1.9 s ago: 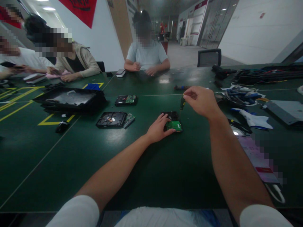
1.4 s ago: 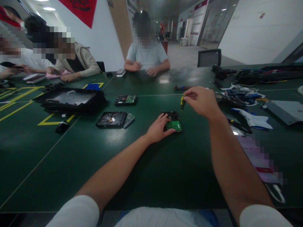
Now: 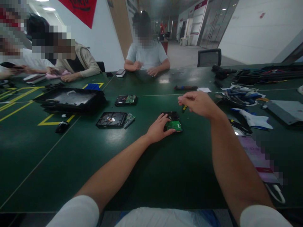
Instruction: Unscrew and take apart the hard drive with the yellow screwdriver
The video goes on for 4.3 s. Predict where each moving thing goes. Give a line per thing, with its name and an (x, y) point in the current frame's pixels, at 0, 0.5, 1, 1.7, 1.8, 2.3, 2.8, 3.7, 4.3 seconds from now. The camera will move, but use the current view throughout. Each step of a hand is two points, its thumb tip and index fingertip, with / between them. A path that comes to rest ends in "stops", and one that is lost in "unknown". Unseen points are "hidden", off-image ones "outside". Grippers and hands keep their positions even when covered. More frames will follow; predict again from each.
right hand: (178, 98)/(181, 105) (178, 104)/(181, 104) (176, 102)/(178, 104) (177, 102)/(180, 107) (177, 101)/(180, 107) (179, 98)/(182, 105) (177, 97)/(177, 102) (178, 102)/(182, 105) (177, 99)/(179, 104)

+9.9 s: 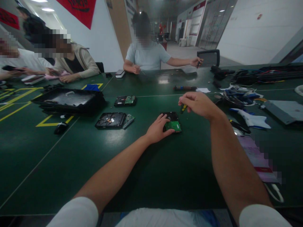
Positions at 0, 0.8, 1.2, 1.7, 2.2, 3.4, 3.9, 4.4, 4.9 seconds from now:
right hand: (178, 99)/(180, 105) (177, 95)/(178, 102) (177, 102)/(181, 103) (176, 101)/(181, 104) (175, 102)/(177, 103) (176, 103)/(176, 103) (179, 103)/(179, 104) (178, 105)/(176, 103) (178, 107)/(176, 103)

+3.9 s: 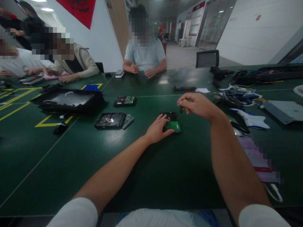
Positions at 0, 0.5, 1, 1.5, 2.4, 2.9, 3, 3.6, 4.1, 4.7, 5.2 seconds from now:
right hand: (178, 104)/(178, 104) (177, 105)/(175, 103) (178, 107)/(175, 103) (178, 106)/(176, 102) (177, 102)/(181, 101) (178, 99)/(180, 103) stops

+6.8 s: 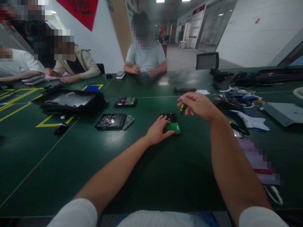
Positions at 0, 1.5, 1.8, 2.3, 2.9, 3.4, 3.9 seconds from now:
right hand: (178, 98)/(179, 102) (179, 98)/(178, 103) (178, 101)/(181, 104) (177, 103)/(179, 105) (178, 107)/(177, 103) (177, 107)/(180, 104) (176, 109)/(176, 103)

